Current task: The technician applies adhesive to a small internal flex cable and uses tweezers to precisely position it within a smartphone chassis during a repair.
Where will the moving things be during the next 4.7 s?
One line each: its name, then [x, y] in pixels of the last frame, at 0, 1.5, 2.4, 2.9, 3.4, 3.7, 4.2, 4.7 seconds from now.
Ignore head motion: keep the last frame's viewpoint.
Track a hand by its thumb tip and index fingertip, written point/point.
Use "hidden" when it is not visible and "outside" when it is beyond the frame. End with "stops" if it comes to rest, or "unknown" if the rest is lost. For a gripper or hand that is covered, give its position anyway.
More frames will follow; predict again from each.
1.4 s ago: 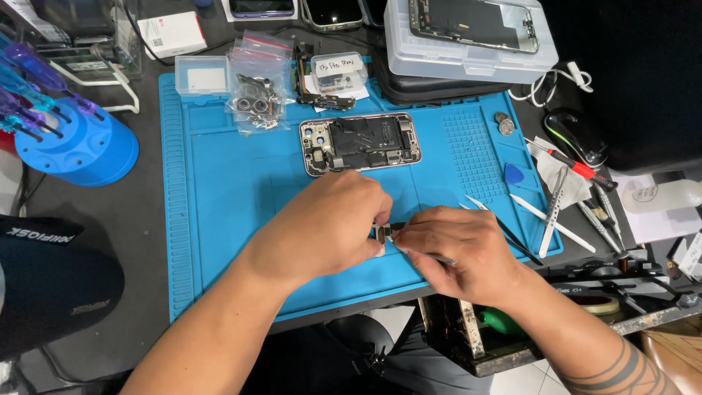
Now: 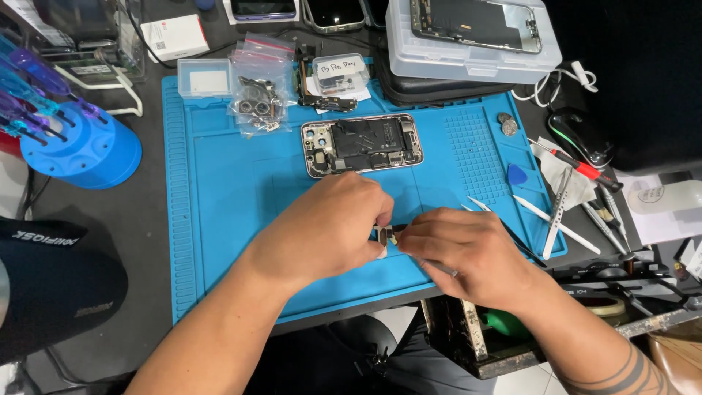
small flex cable with metal end: [389, 234] [390, 234] [389, 235] [389, 234] [389, 234] [394, 232] [405, 232] [393, 244]
thin silver metal tool: [438, 266] [438, 267] [437, 264] [436, 247] [435, 254] [445, 235] [467, 246] [454, 276]
thin black adhesive strip: hidden hidden hidden hidden hidden hidden [414, 219] [438, 234]
left hand: [382, 252]/[368, 234] [380, 252]/[364, 236] [378, 251]/[355, 235] [379, 252]/[364, 237] [379, 251]/[358, 239] [384, 258]/[361, 238] [407, 219]/[398, 227] [390, 222]/[390, 237]
right hand: [410, 254]/[399, 246] [408, 249]/[396, 244] [408, 248]/[396, 243] [403, 241]/[398, 239] [405, 246]/[396, 238] [416, 234]/[413, 233] [432, 234]/[424, 228] [432, 248]/[409, 235]

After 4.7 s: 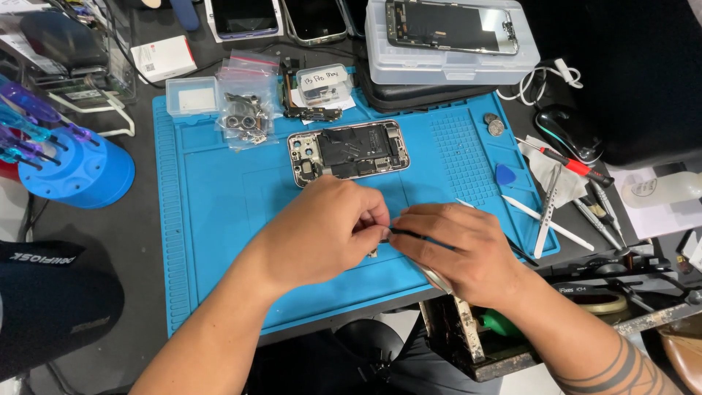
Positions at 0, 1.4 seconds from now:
small flex cable with metal end: [375, 248] [393, 235]
thin silver metal tool: [435, 278] [463, 246]
thin black adhesive strip: [421, 237] [346, 130]
left hand: [374, 227]/[374, 241] [316, 144]/[320, 149]
right hand: [413, 251]/[391, 239] [443, 236]/[430, 231]

